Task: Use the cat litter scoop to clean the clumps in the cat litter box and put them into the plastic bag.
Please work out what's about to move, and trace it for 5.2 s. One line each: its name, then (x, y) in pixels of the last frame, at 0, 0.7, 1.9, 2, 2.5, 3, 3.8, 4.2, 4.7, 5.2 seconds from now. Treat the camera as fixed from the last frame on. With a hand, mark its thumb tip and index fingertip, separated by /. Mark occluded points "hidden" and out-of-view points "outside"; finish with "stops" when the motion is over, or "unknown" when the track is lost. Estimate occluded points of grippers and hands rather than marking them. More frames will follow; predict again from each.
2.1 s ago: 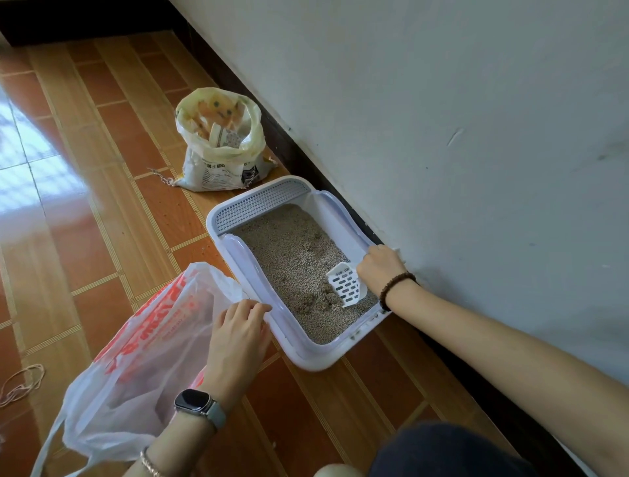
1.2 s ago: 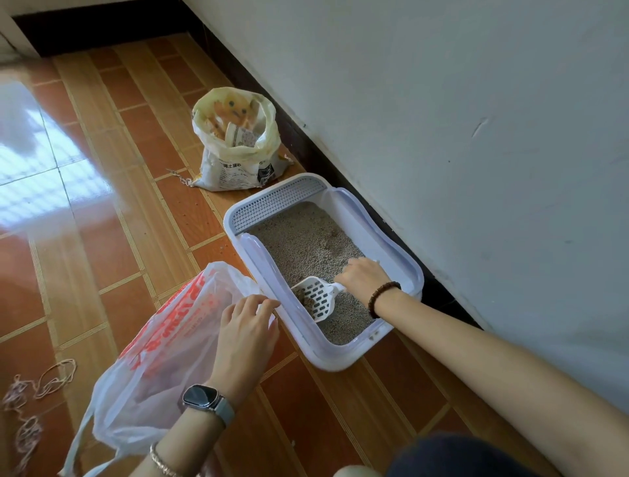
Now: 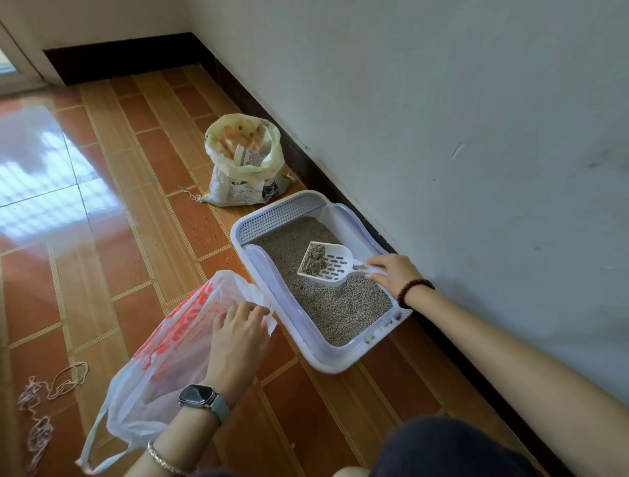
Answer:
white slotted litter scoop: (330, 264) (337, 258) (288, 271) (267, 281) (212, 339) (216, 336) (222, 304) (301, 255) (357, 265) (345, 248)
bunch of three dark litter clumps: (314, 261) (334, 257) (281, 273) (258, 285) (201, 347) (203, 347) (210, 376) hidden hidden hidden
left hand: (260, 329)/(265, 315) (264, 332)/(266, 317) (232, 353)/(231, 342) (215, 365)/(215, 357) (194, 413)/(183, 414) (192, 400)/(186, 408) (198, 370)/(195, 377) (257, 319)/(254, 315) (276, 308)/(273, 313) (281, 289)/(282, 287)
right hand: (367, 275)/(365, 267) (368, 280)/(367, 268) (330, 282)/(326, 268) (309, 288)/(305, 275) (251, 327)/(248, 321) (268, 323)/(258, 332) (263, 305)/(260, 292) (337, 272)/(334, 265) (385, 265)/(386, 269) (363, 245)/(362, 249)

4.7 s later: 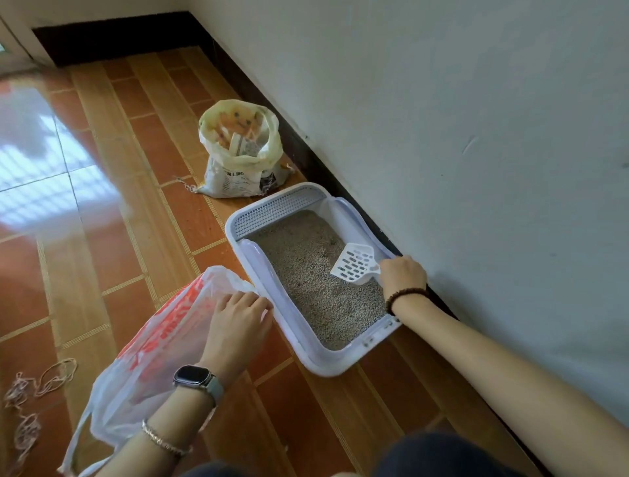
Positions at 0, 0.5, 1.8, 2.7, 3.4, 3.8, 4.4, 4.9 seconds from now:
white slotted litter scoop: (357, 264) (345, 245) (326, 319) (299, 270) (327, 233) (331, 227) (310, 251) (321, 279)
left hand: (270, 310)/(267, 314) (276, 289)/(277, 286) (274, 296)/(275, 296) (266, 299)/(267, 294) (267, 296)/(269, 295) (265, 298)/(268, 297) (264, 296)/(267, 293) (271, 297)/(274, 297)
right hand: (387, 265)/(387, 268) (364, 243)/(363, 247) (346, 293)/(350, 292) (327, 266)/(326, 271) (353, 241)/(351, 246) (357, 248)/(351, 252) (336, 253)/(335, 254) (337, 276)/(346, 268)

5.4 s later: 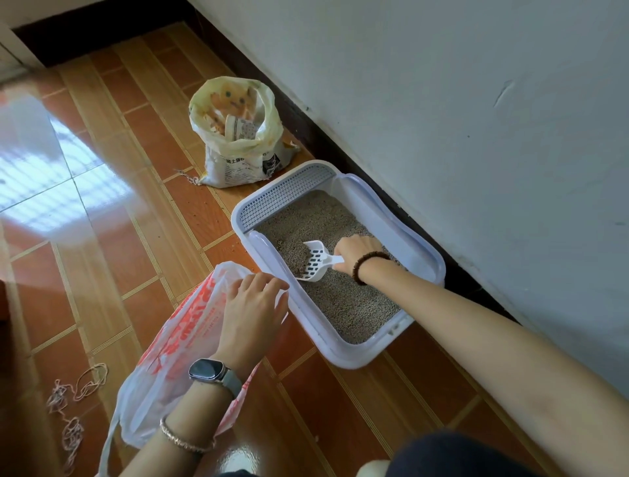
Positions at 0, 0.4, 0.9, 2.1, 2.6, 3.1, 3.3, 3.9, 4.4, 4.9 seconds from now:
white slotted litter scoop: (316, 261) (312, 255) (332, 242) (345, 247) (350, 245) (311, 246) (269, 267) (209, 332) (214, 327) (304, 235)
bunch of small litter clumps: (299, 260) (294, 248) (321, 236) (341, 247) (344, 242) (306, 243) (268, 260) (229, 321) (201, 367) (201, 367)
left hand: (281, 295)/(283, 289) (277, 296)/(279, 290) (284, 299)/(287, 291) (288, 304)/(290, 296) (287, 306)/(290, 298) (266, 334)/(264, 325) (246, 364)/(247, 358) (207, 405)/(200, 405) (223, 406)/(216, 393) (283, 357)/(289, 325)
right hand: (331, 261)/(343, 256) (334, 267)/(341, 267) (361, 265)/(359, 254) (376, 270)/(376, 261) (379, 271)/(380, 261) (347, 273)/(348, 266) (309, 289)/(312, 286) (276, 333)/(263, 330) (278, 324)/(266, 329) (338, 266)/(339, 260)

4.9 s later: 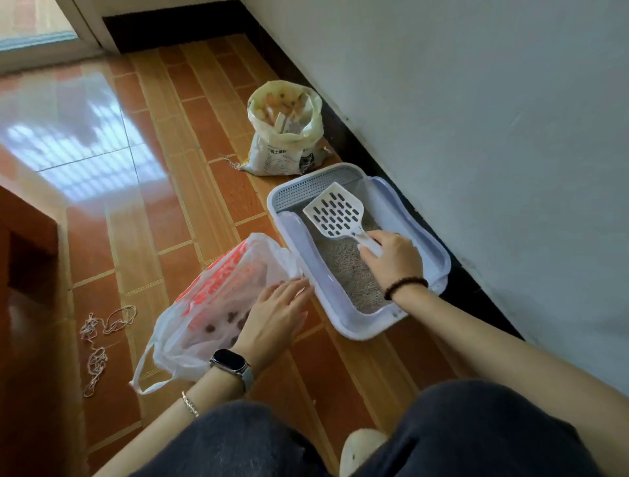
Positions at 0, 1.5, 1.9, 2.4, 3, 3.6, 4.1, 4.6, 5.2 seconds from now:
white slotted litter scoop: (337, 213) (344, 236) (347, 238) (321, 226) (309, 212) (332, 217) (348, 225) (358, 228) (365, 234)
single round litter clump: hidden hidden hidden hidden hidden (325, 216) (342, 224) (345, 230) (351, 235)
left hand: (303, 312)/(313, 287) (327, 288)/(330, 265) (321, 279)/(323, 258) (307, 263)/(310, 241) (301, 270)/(305, 242) (309, 267)/(310, 248) (316, 277)/(324, 251) (316, 288)/(324, 260) (317, 292)/(325, 264)
right hand: (362, 243)/(363, 239) (370, 241)/(372, 241) (367, 233)/(373, 235) (336, 225)/(340, 229) (320, 219)/(326, 227) (349, 235)/(351, 240) (368, 246)/(368, 240) (377, 251)/(376, 246) (382, 257)/(382, 255)

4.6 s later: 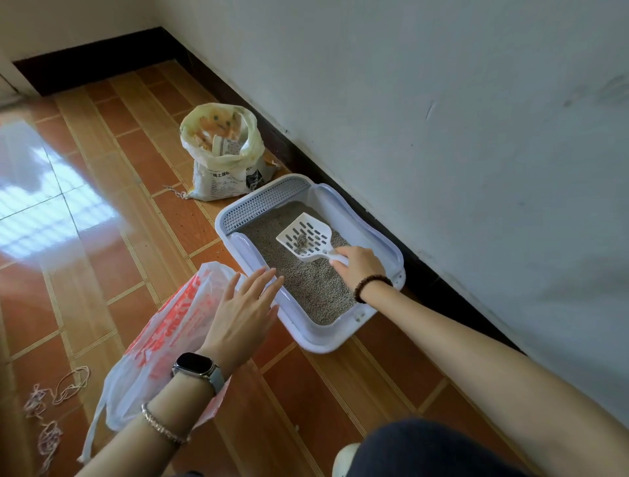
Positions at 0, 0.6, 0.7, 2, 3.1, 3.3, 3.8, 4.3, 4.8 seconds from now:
white slotted litter scoop: (309, 239) (316, 243) (314, 245) (208, 294) (207, 299) (226, 259) (327, 253) (342, 286) (308, 276)
single round litter clump: (301, 242) (307, 245) (308, 245) (214, 289) (185, 347) stops
left hand: (273, 310)/(277, 279) (275, 313)/(278, 283) (275, 313)/(278, 283) (210, 389)/(207, 381) (207, 406)/(208, 387) (221, 381)/(222, 360) (269, 309)/(271, 290) (269, 297)/(273, 285) (264, 294)/(272, 280)
right hand: (331, 259)/(330, 253) (336, 264)/(336, 261) (337, 264)/(337, 264) (244, 308)/(245, 296) (246, 313)/(243, 302) (258, 286)/(260, 275) (346, 262)/(351, 259) (362, 273)/(365, 276) (326, 283)/(326, 277)

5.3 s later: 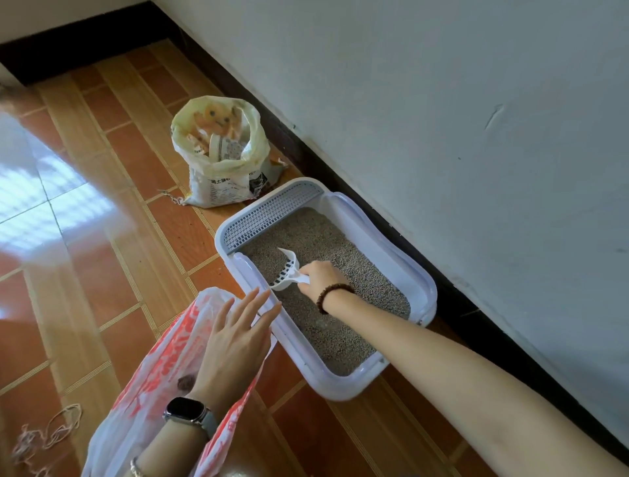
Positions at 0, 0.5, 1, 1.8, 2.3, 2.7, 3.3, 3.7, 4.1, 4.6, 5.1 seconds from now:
white slotted litter scoop: (287, 271) (338, 308) (385, 309) (350, 338) (312, 306) (292, 281) (275, 252) (270, 249) (276, 246) (297, 252) (310, 252)
left hand: (263, 330)/(276, 306) (262, 335)/(276, 310) (286, 345)/(294, 326) (281, 355)/(293, 331) (276, 344)/(289, 332) (259, 353)/(280, 315) (242, 326)/(272, 290) (244, 323)/(275, 290) (239, 327)/(274, 289) (241, 327)/(273, 288) (253, 341)/(272, 302)
right hand: (301, 282)/(304, 280) (358, 297)/(363, 289) (394, 270)/(395, 285) (371, 325)/(369, 314) (328, 309)/(335, 302) (302, 289)/(307, 296) (286, 263)/(286, 262) (278, 265)/(279, 260) (292, 265)/(292, 268) (320, 276)/(320, 274) (336, 281)/(335, 274)

